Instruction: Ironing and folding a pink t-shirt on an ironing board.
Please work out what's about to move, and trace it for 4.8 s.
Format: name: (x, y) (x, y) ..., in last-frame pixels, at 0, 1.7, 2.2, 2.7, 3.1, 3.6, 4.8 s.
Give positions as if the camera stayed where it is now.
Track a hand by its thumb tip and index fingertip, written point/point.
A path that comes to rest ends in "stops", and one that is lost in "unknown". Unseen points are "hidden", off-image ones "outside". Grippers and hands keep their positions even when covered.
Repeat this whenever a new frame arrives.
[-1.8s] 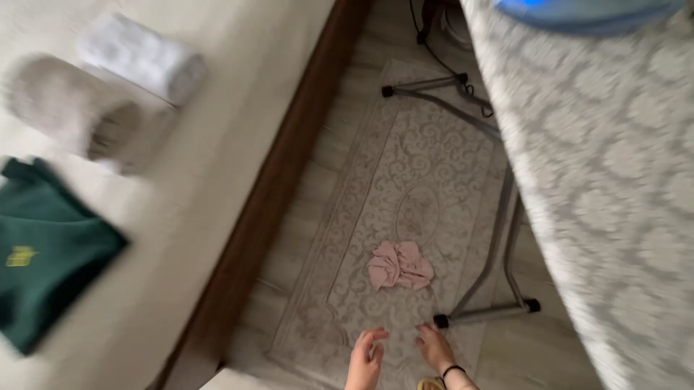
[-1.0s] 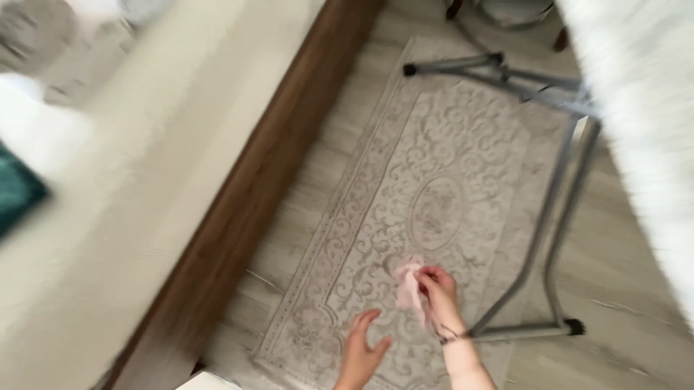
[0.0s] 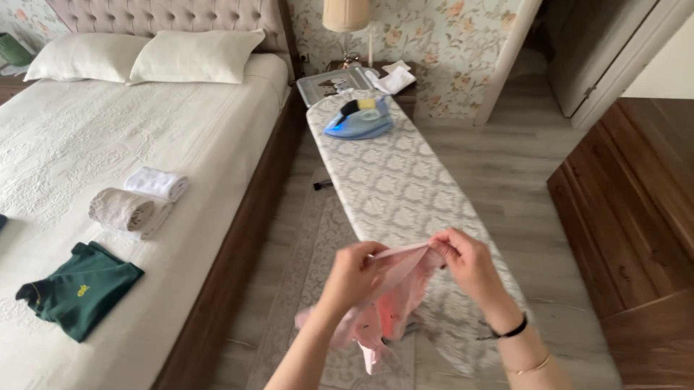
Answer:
pink t-shirt: (385, 298) (542, 117) (536, 74) (449, 90) (406, 92) (368, 125) (392, 63)
right hand: (433, 244)/(435, 241) (484, 175)/(477, 170) (485, 204)/(476, 204) (436, 148)/(430, 152) (367, 86)/(365, 91) (367, 130)/(359, 136) (321, 43)/(313, 46)

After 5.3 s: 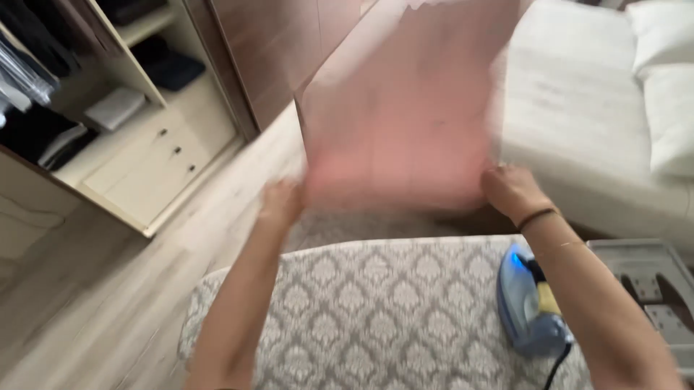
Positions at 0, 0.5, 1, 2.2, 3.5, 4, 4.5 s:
pink t-shirt: (403, 114) (386, 200) (388, 136) (393, 298) (395, 288) (396, 293) (394, 298)
left hand: (287, 206)/(288, 205) (265, 147)/(282, 132) (269, 102)/(287, 89) (334, 268)/(330, 273) (332, 257)/(318, 250) (337, 264)/(326, 272) (345, 330)/(332, 344)
right hand: (496, 188)/(493, 189) (546, 142)/(532, 139) (553, 77)/(539, 80) (450, 267)/(451, 266) (450, 252)/(464, 245) (443, 262)/(456, 266) (448, 327)/(462, 336)

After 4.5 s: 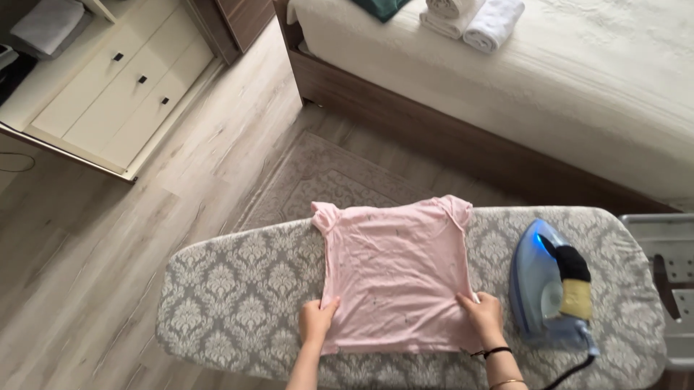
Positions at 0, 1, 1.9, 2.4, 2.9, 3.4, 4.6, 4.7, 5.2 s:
pink t-shirt: (396, 273) (383, 279) stops
blue steam iron: (553, 286) (553, 286) (451, 299) (361, 276) (356, 279) (336, 310) (362, 338) (380, 332) (394, 253)
left hand: (340, 300)/(327, 313) (407, 339)/(411, 319) (331, 293)/(320, 288) (322, 285)/(315, 287) (314, 277)/(313, 279) (319, 337)/(309, 342) (290, 302)/(289, 306) (303, 301)/(306, 302) (364, 320)/(344, 291)
right hand: (454, 297)/(468, 305) (400, 342)/(405, 309) (453, 297)/(471, 280) (351, 264)/(367, 251) (345, 273)/(361, 259) (327, 309)/(339, 296) (354, 358)/(361, 337) (374, 347)/(380, 324) (385, 247)/(398, 235)

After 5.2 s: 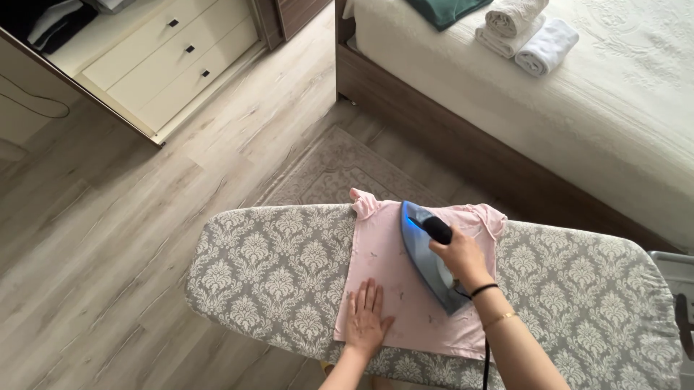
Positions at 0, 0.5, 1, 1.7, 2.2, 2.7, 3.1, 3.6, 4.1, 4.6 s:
blue steam iron: (436, 255) (444, 261) (441, 312) (504, 315) (493, 298) (433, 345) (444, 347) (443, 320) (440, 266) (425, 278)
left hand: (394, 316)/(378, 284) (395, 317)/(373, 284) (382, 304)/(371, 279) (388, 318)/(373, 287) (381, 314)/(369, 285) (340, 321)/(330, 324) (336, 326)/(327, 330) stops
right hand: (431, 247)/(443, 238) (443, 252)/(459, 240) (442, 304)/(458, 291) (506, 301)/(525, 302) (495, 295)/(507, 285) (434, 360)/(435, 338) (442, 365)/(445, 342) (439, 319)/(445, 299) (438, 258)/(450, 246) (421, 269)/(432, 258)

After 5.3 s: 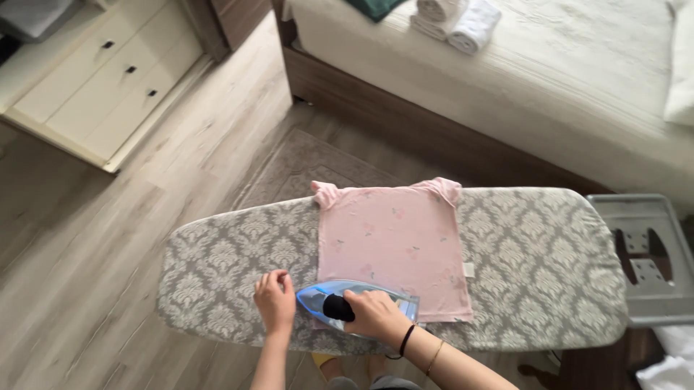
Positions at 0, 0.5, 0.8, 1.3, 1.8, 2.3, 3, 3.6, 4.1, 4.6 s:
pink t-shirt: (390, 249) (390, 249) (390, 249) (390, 249) (390, 249) (390, 249) (390, 249) (392, 246) (393, 278) (396, 277)
blue steam iron: (352, 307) (463, 302) (447, 296) (447, 260) (390, 246) (386, 307) (530, 255) (540, 258) stops
left hand: (287, 279)/(284, 277) (340, 304)/(340, 285) (332, 302)/(339, 282) (336, 298)/(340, 278) (313, 308)/(317, 283) (293, 283)/(299, 265) (325, 257)/(313, 255) (330, 266)/(320, 270) (325, 322)/(320, 329) (328, 261)/(315, 254)
right hand: (349, 321)/(355, 305) (466, 311)/(467, 290) (448, 304)/(454, 282) (449, 253)/(461, 239) (384, 237)/(393, 228) (388, 320)/(389, 303) (516, 247)/(538, 233) (458, 261)/(467, 264) (473, 317)/(485, 315) (464, 255)/(470, 253)

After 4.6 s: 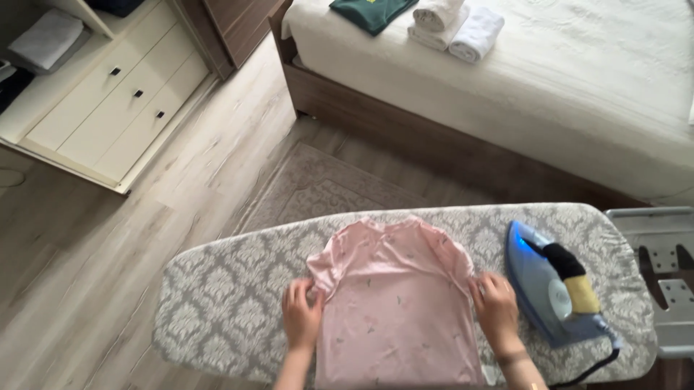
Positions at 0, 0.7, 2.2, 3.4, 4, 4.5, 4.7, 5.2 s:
pink t-shirt: (396, 309) (398, 286) (394, 279) (393, 286) stops
blue steam iron: (556, 286) (556, 286) (556, 286) (514, 291) (431, 255) (433, 261) (435, 254) (389, 265)
left hand: (324, 292)/(310, 284) (344, 229)/(340, 226) (427, 257)/(425, 229) (368, 224)/(360, 212) (355, 226)/(347, 221) (354, 225)/(347, 221) (354, 226)/(344, 221) (338, 221)/(336, 222)
right hand: (470, 284)/(476, 282) (432, 224)/(435, 219) (430, 214)/(431, 215) (518, 284)/(538, 275) (428, 232)/(448, 217) (428, 243)/(447, 226) (431, 236)/(449, 220) (384, 259)/(392, 231)

